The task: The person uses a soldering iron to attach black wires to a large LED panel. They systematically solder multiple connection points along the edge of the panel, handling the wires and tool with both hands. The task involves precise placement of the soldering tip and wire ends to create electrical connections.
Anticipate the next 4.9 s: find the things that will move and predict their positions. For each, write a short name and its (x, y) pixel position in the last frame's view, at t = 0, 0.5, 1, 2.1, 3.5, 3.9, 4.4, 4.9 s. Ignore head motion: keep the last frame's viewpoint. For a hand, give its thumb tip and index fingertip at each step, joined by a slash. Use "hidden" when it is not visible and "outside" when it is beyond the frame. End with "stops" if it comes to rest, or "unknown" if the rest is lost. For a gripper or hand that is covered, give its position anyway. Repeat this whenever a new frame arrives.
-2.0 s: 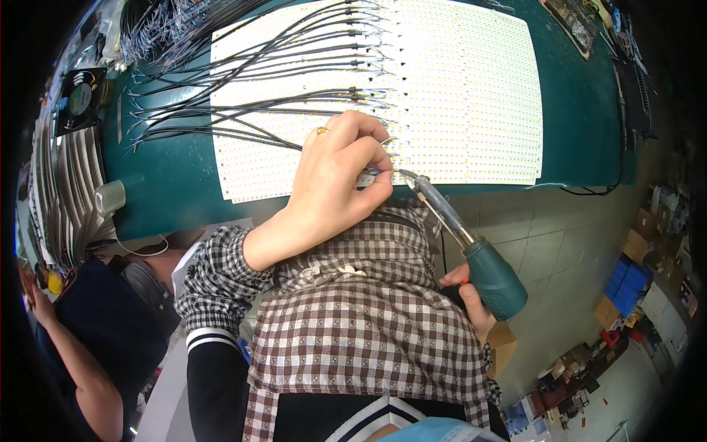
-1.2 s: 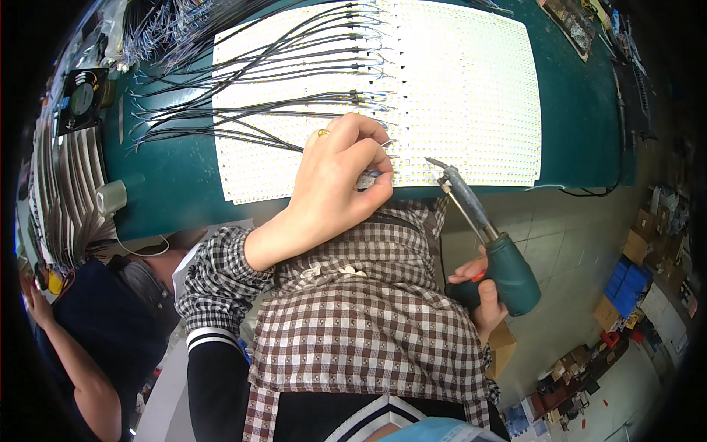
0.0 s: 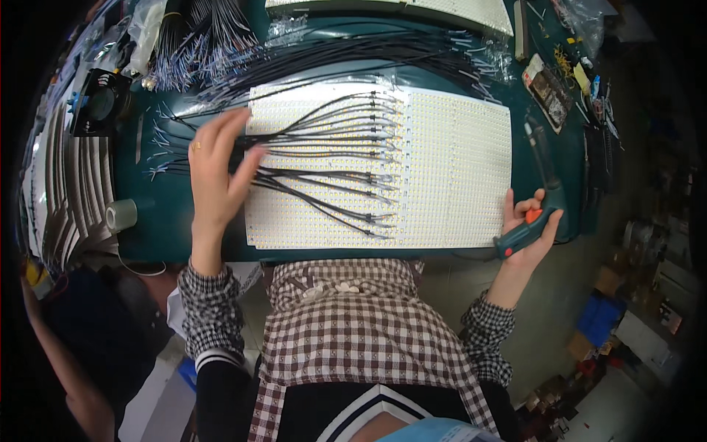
green soldering gun: (550, 194) (552, 194) (547, 197) (556, 202) hidden hidden hidden (542, 166)
white LED panel with soldered wires: (384, 166) (384, 166) (384, 166) (372, 187) (89, 44) hidden (50, 173) (45, 168)
left hand: (263, 145)/(250, 110) (255, 224)/(233, 214) (243, 133)/(235, 119) (286, 258)/(283, 227) unknown
right hand: (561, 212)/(539, 193) (560, 212)/(538, 191) (559, 215)/(538, 195) (563, 217)/(543, 196) (590, 201)/(573, 174) (579, 161)/(556, 140) (578, 171)/(556, 141) (580, 181)/(559, 155)

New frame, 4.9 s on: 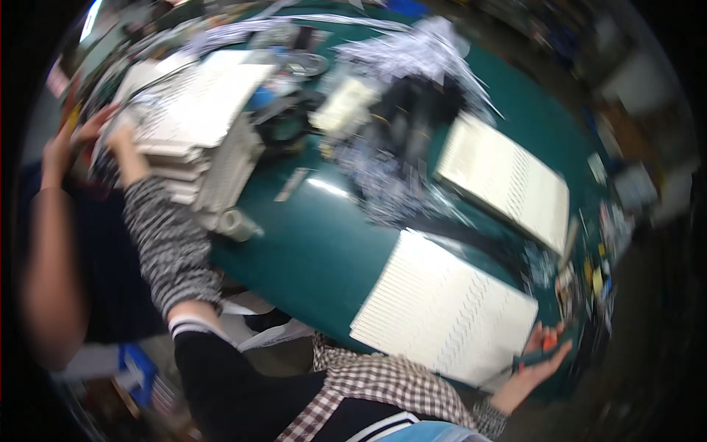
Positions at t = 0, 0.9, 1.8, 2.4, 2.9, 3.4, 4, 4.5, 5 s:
green soldering gun: (549, 331) (553, 354) (547, 365) (553, 366) (549, 361) (545, 356) (551, 344) (538, 339) (532, 340)
small bunch of black wires: hidden hidden (516, 238) (487, 319) (453, 317) stops
single black wire: hidden hidden hidden hidden (414, 297) (407, 280) (415, 281) (426, 277) (420, 271)
left hand: (129, 122)/(119, 124) (474, 242)/(483, 234) (515, 239)/(527, 235) (479, 327)/(495, 321) (460, 320)/(461, 317) (453, 297)/(456, 291) (473, 281)/(472, 277) stops
right hand: (570, 342)/(561, 326) (551, 371)/(543, 354) (546, 379)/(538, 363) (551, 378)/(545, 361) (549, 377)/(539, 359) (546, 374)/(534, 356) (549, 363)/(538, 344) (536, 357)/(525, 342) (529, 355)/(519, 341)

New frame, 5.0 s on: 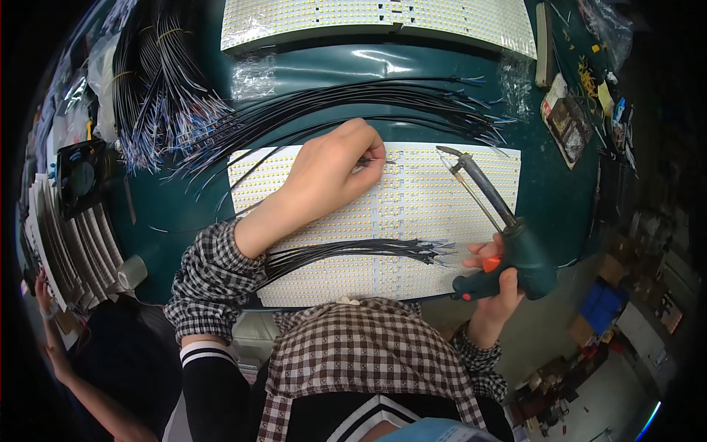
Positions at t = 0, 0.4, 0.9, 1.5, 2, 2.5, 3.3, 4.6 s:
green soldering gun: (517, 234) (496, 236) (483, 235) (477, 235) (488, 238) (496, 238) (497, 241) (502, 245)
single black wire: (260, 203) (261, 202) (262, 205) (263, 208) (263, 210) (267, 207) (273, 212) (273, 213)
left hand: (378, 161)/(374, 154) (375, 162)/(374, 155) (377, 165)/(375, 157) (376, 167)/(375, 159) (377, 168)/(376, 160) (385, 169)/(382, 161) stops
right hand: (509, 272)/(498, 232) (485, 272)/(480, 237) (462, 269)/(465, 254) (455, 267)/(457, 261) (467, 271)/(469, 256) (484, 269)/(483, 236) (484, 277)/(480, 243) (490, 279)/(485, 243)

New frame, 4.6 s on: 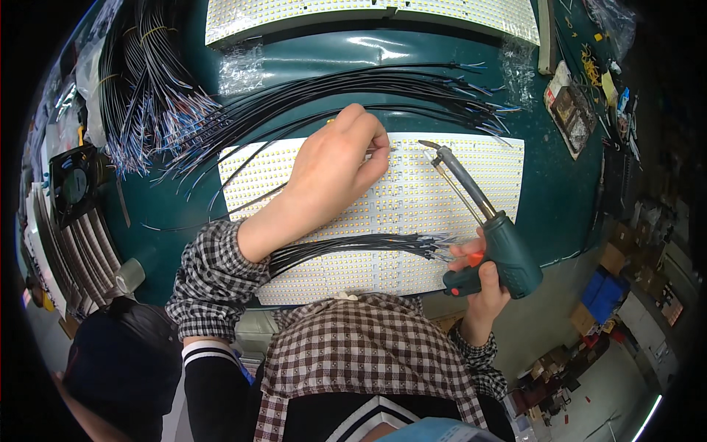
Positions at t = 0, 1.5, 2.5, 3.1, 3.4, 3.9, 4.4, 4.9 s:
green soldering gun: (499, 227) (477, 226) (516, 236) (522, 231) (519, 234) (513, 236) (493, 237) (478, 237)
single black wire: hidden hidden hidden (275, 212) (280, 207) (284, 197) stops
left hand: (382, 149)/(376, 144) (381, 154)/(378, 146) (383, 225)/(384, 214) (365, 185)/(362, 173) (368, 174)/(365, 166) (374, 162)/(371, 157) stops
right hand: (487, 262)/(483, 226) (457, 260)/(457, 248) (506, 269)/(498, 235) (512, 270)/(505, 232) (511, 269)/(501, 234) (503, 270)/(497, 233) (481, 273)/(478, 237) (454, 271)/(456, 262)

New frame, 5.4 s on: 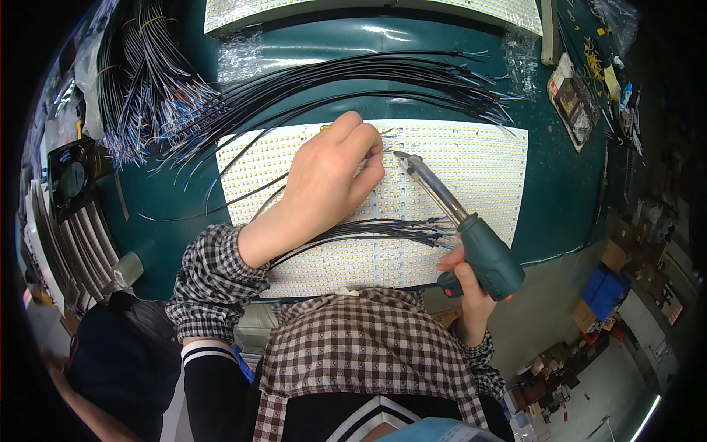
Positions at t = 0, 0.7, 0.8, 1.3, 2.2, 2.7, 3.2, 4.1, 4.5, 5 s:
green soldering gun: (474, 229) (487, 227) (486, 227) (484, 230) (479, 229) (484, 227) (488, 228) (476, 226) (484, 228) (515, 239)
right hand: (450, 261)/(453, 257) (466, 261)/(470, 236) (467, 261)/(473, 233) (465, 265)/(466, 243) (457, 262)/(457, 251) (465, 262)/(463, 246) (473, 262)/(473, 229) (453, 259)/(454, 255) (464, 261)/(461, 252) (503, 272)/(498, 238)

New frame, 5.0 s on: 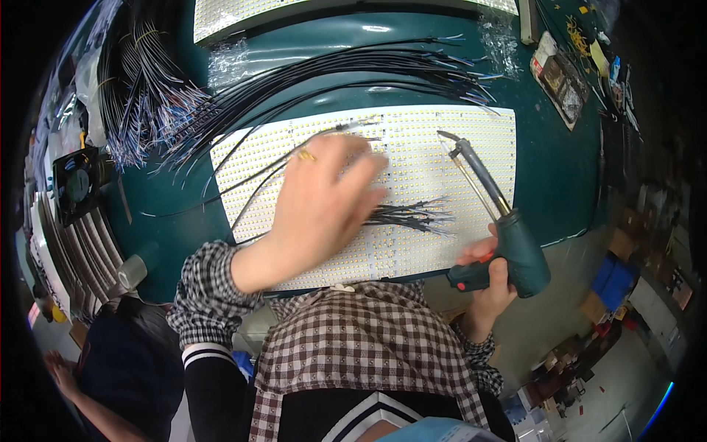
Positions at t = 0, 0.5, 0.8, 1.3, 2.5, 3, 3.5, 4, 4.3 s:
green soldering gun: (510, 223) (517, 219) (512, 221) (503, 224) (465, 225) (469, 225) (462, 223) (471, 222) (474, 222)
single black wire: hidden (284, 206) (296, 199) (295, 191) hidden (298, 194) stops
left hand: (377, 194)/(382, 168) (326, 190)/(322, 186) (364, 165)/(358, 160) (355, 154)/(353, 148) unknown
right hand: (499, 258)/(493, 224) (508, 257)/(501, 219) (503, 259)/(496, 219) (493, 261)/(487, 224) (440, 258)/(443, 254) (443, 258)/(445, 254) (438, 258)/(442, 254) (450, 258)/(452, 238) (454, 257)/(460, 225)

